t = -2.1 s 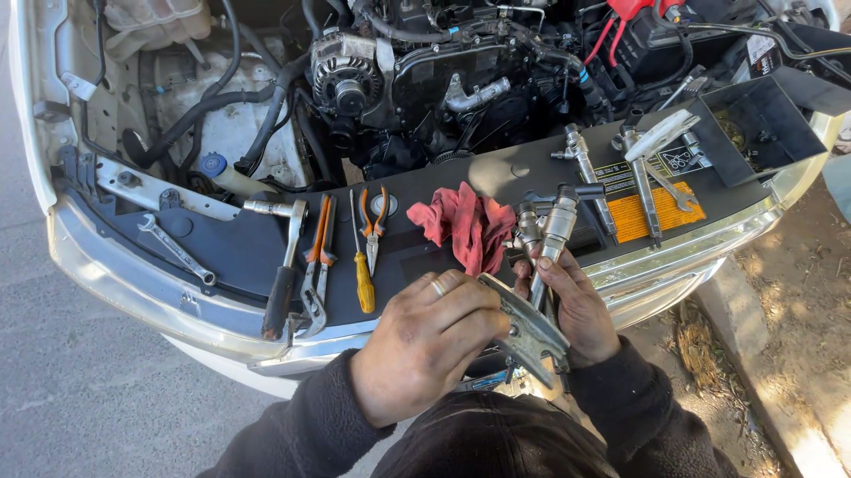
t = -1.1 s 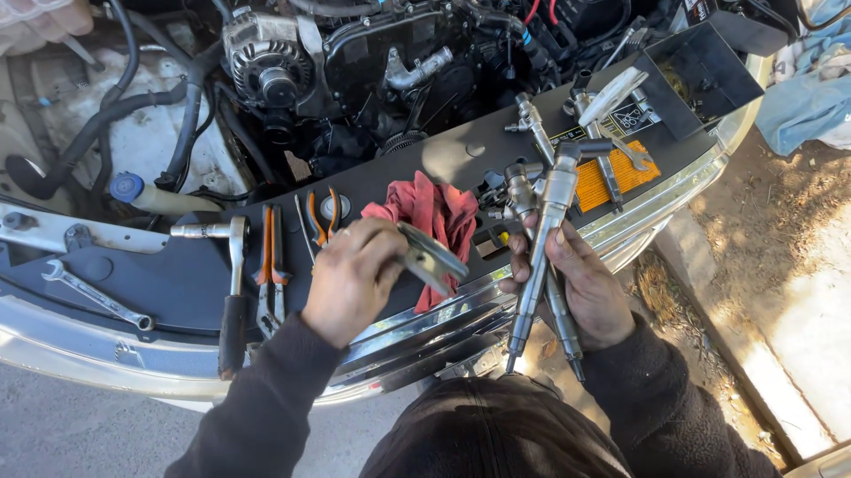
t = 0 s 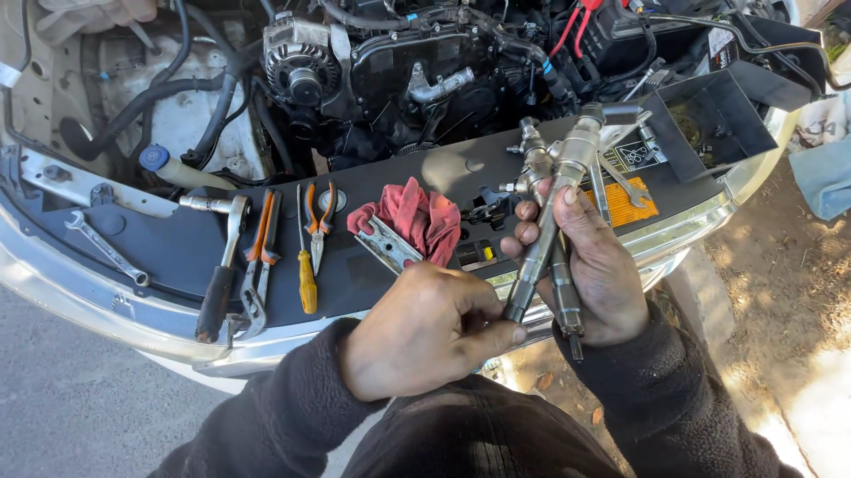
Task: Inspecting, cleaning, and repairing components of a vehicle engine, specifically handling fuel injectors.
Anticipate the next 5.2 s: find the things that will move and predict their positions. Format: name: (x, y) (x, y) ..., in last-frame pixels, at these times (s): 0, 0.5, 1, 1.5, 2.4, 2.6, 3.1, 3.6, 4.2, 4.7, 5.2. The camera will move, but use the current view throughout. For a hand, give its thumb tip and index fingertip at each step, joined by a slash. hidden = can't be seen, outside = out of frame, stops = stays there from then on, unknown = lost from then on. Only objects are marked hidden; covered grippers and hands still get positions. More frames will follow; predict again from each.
red rag: (415, 219) (415, 219) (415, 219) (415, 219) (542, 379) (512, 389) (533, 412) (522, 313) (575, 394) (590, 372) (633, 446)
forked metal injector clamp: (391, 248) (390, 242) (403, 259) (359, 284) (348, 274) stops
steel fuel injector with black connector: (555, 206) (605, 215) (590, 234) (595, 239) (659, 253) (672, 265) (712, 283) (716, 293) (734, 289) (755, 287) (777, 307)
steel fuel injector with black connector: (557, 252) (601, 254) (586, 277) (588, 282) (618, 308) (624, 316) (673, 329) (673, 340) (691, 335) (686, 321) (691, 341)
left hand: (512, 334)/(493, 330) (417, 275)/(392, 272) (394, 256)/(402, 241) (360, 279)/(378, 252) (519, 344)/(514, 321) (514, 328)/(510, 331) (474, 334)/(480, 324) (564, 385)/(566, 364) (552, 360)/(554, 347) (621, 413)/(621, 396) (611, 421)/(617, 417)
right hand: (567, 193)/(542, 186) (624, 201)/(599, 192) (604, 218)/(582, 212) (610, 227)/(589, 219) (662, 250)/(645, 237) (669, 266)/(657, 246) (724, 293)/(708, 264) (730, 294)/(710, 266) (747, 288)/(731, 265) (744, 286)/(744, 261) (741, 312)/(750, 285)

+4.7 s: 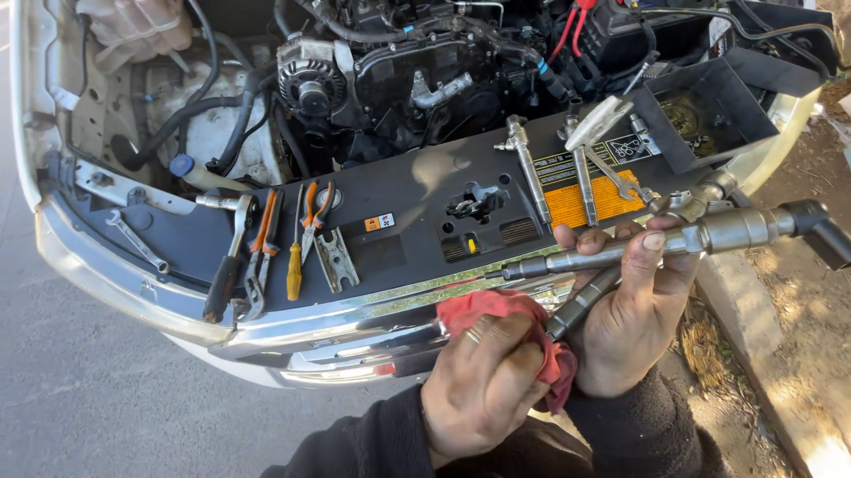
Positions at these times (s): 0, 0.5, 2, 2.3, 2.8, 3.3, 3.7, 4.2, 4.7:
red rag: (512, 329) (550, 399) (460, 351) (410, 253) (403, 246) stops
steel fuel injector with black connector: (665, 246) (683, 263) (698, 255) (634, 254) (557, 316) (508, 347) (479, 375) (458, 377) (482, 388)
steel fuel injector with black connector: (605, 281) (607, 300) (638, 294) (598, 301) (562, 262) (526, 291) (550, 325) (574, 337) (579, 357)
left hand: (547, 371)/(539, 351) (542, 381)/(545, 376) (410, 302)/(421, 295) (410, 215)/(386, 181) (556, 351)/(545, 279) (516, 356)/(517, 308) (501, 373)/(500, 340) (484, 384)/(478, 346) (500, 390)/(499, 358)
right hand: (652, 244)/(658, 222) (649, 269)/(663, 244) (676, 264)/(689, 235) (613, 268)/(610, 243) (501, 401)/(503, 384) (488, 448)/(491, 434) (496, 346)/(508, 334) (523, 334)/(536, 314) (530, 345)/(528, 339)

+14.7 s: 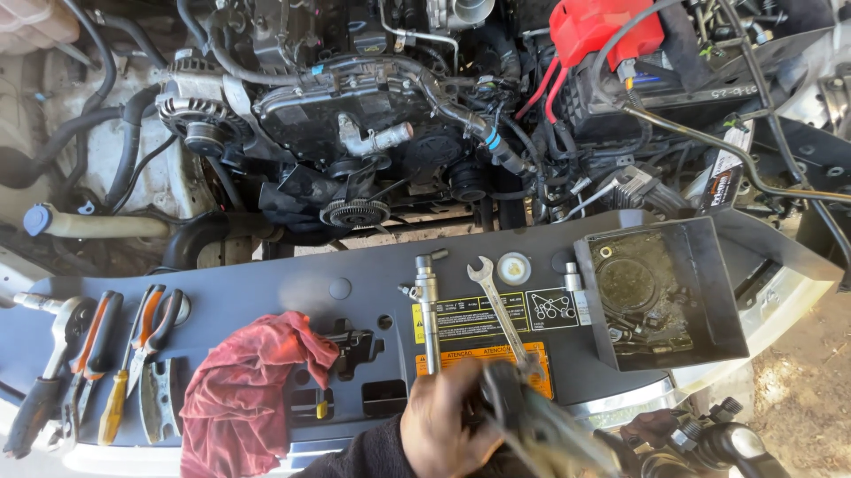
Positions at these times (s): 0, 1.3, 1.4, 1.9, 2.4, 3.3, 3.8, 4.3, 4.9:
steel fuel injector with black connector: (661, 467) outside outside outside outside outside outside (412, 421) outside
steel fuel injector with black connector: (731, 445) (663, 451) (660, 458) outside outside outside (468, 438) (445, 398) outside
fuel injector with metal clamp attached: (521, 414) (482, 334) (481, 346) stops
left hand: (518, 412)/(489, 365) (482, 319)/(447, 281) (480, 325)/(443, 281) outside outside outside unknown
right hand: (614, 465)/(623, 438) (565, 474)/(581, 455) outside/(576, 458) outside/(559, 474) outside outside (489, 440)/(475, 419) (426, 430)/(440, 402) outside

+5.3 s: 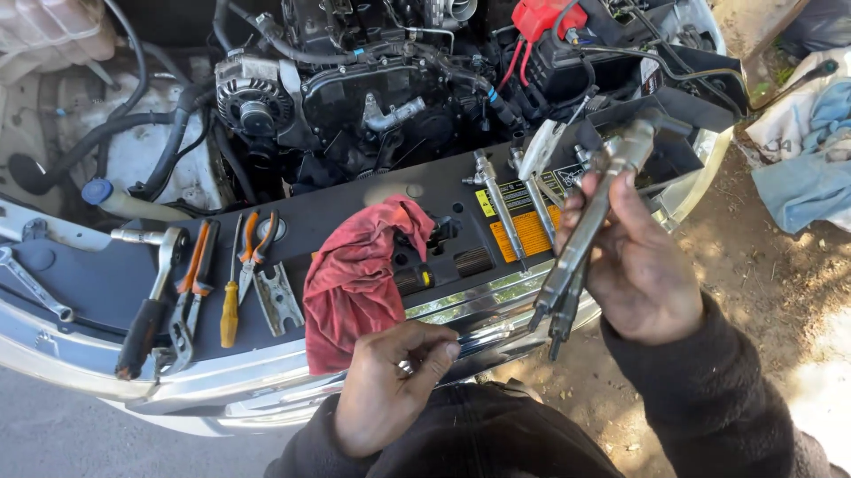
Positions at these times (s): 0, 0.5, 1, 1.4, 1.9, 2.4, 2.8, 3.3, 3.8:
forked metal injector clamp: (277, 299) (277, 299) (277, 299) (277, 290) (459, 284) (483, 293) (482, 297) (473, 278) (495, 260)
steel fuel injector with black connector: (588, 226) (614, 147) (605, 191) (529, 225) (497, 243) (506, 253) (511, 265) (510, 225) (502, 192)
steel fuel injector with black connector: (574, 272) (599, 205) (599, 246) (531, 272) (512, 293) (481, 230) (480, 234) (520, 176) (549, 167)
left hand: (451, 353)/(455, 343) (513, 340)/(512, 329) (311, 314)/(287, 314) (294, 299)/(265, 296) (469, 322)/(444, 295) (489, 327)/(469, 295) (494, 318)/(475, 296) (491, 305)/(463, 284) (538, 286)/(493, 249)
right hand: (629, 178)/(596, 189) (654, 89)/(616, 109) (630, 158)/(601, 164) (538, 228)/(518, 221) (503, 265)/(484, 251) (507, 296)/(488, 270) (493, 305)/(478, 276) (486, 267)/(485, 237) (482, 230)/(494, 214)

